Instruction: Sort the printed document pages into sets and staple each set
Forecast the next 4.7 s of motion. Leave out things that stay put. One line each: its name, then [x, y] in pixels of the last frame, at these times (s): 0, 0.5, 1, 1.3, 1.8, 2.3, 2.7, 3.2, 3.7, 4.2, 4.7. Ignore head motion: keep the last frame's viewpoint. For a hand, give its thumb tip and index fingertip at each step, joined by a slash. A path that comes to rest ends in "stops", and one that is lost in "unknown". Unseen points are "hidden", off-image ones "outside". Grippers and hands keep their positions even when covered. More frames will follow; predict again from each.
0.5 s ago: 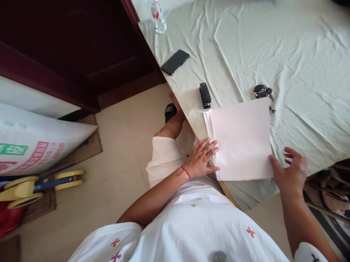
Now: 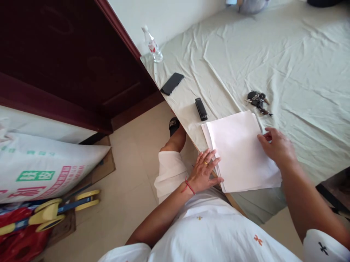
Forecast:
stack of white paper sheets: [242, 153] [239, 153] [237, 153] stops
left hand: [224, 181]/[221, 159] [207, 144]/[209, 141] [206, 142]/[208, 140] [206, 143]/[209, 139] [214, 145]/[209, 139] [209, 143]/[208, 137] [209, 144]/[211, 139] [211, 144]/[210, 140] [210, 144]/[209, 140] [206, 140]/[207, 137] [207, 140]/[206, 135]
right hand: [259, 135]/[263, 130] [259, 136]/[260, 132] [257, 137]/[257, 134] [255, 137]/[255, 135] [255, 133]/[255, 135] [254, 133]/[254, 134] [255, 133]/[255, 134] [253, 134]/[255, 135] [239, 144]/[238, 135] [221, 166]/[218, 153] [254, 140]/[263, 131]

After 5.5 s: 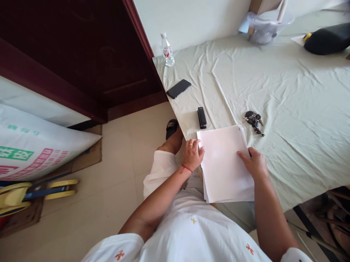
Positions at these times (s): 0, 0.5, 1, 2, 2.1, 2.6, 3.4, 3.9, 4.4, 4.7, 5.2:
stack of white paper sheets: [226, 164] [228, 160] [231, 137] [215, 159] [215, 164] [213, 164] [216, 170] [211, 158] [213, 159] [215, 159] [210, 158]
left hand: [202, 147]/[200, 141] [207, 149]/[196, 139] [208, 137]/[204, 138] [194, 166]/[196, 168] [194, 164]/[196, 163] [199, 149]/[203, 150] [203, 145]/[205, 146] [193, 139]/[196, 139] [192, 143]/[194, 137] [195, 146]/[194, 136] [197, 139]/[196, 132]
right hand: [238, 151]/[244, 157] [243, 156]/[243, 152] [241, 142]/[245, 137] [229, 157]/[228, 155] [229, 160]/[228, 157] [226, 135]/[223, 123] [202, 136]/[200, 140] [225, 140]/[231, 129] [232, 152]/[230, 150] [229, 143]/[227, 145] [227, 135]/[223, 134]

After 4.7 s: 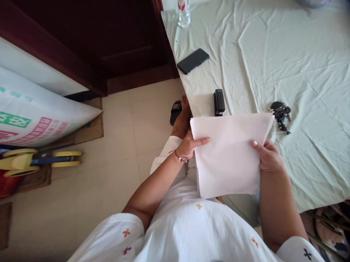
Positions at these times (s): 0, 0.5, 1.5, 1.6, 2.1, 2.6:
stack of white paper sheets: [230, 154] [224, 153] [219, 159] stops
left hand: [211, 138]/[208, 124] [213, 129]/[211, 120] [204, 128]/[201, 117] [205, 130]/[203, 121] [207, 134]/[205, 130] [208, 137]/[205, 130]
right hand: [250, 139]/[244, 139] [248, 129]/[242, 126] [242, 130]/[239, 135] [245, 130]/[242, 137] [249, 129]/[248, 131] [252, 131]/[250, 133]

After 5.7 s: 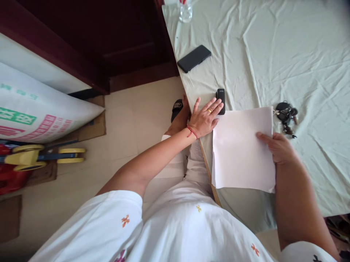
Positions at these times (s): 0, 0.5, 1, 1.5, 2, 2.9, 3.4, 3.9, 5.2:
stack of white paper sheets: hidden [248, 166] [236, 157] [234, 158] [241, 153] [254, 142] [267, 149] [283, 157] hidden
printed form pages with stamps: hidden hidden hidden hidden hidden [217, 161] [231, 146] [229, 147] [207, 152]
left hand: [218, 118]/[225, 103] [218, 127]/[214, 113] [212, 120]/[213, 121] [212, 122]/[211, 114] [214, 123]/[212, 123] [210, 121]/[210, 126] [209, 121]/[208, 126] stops

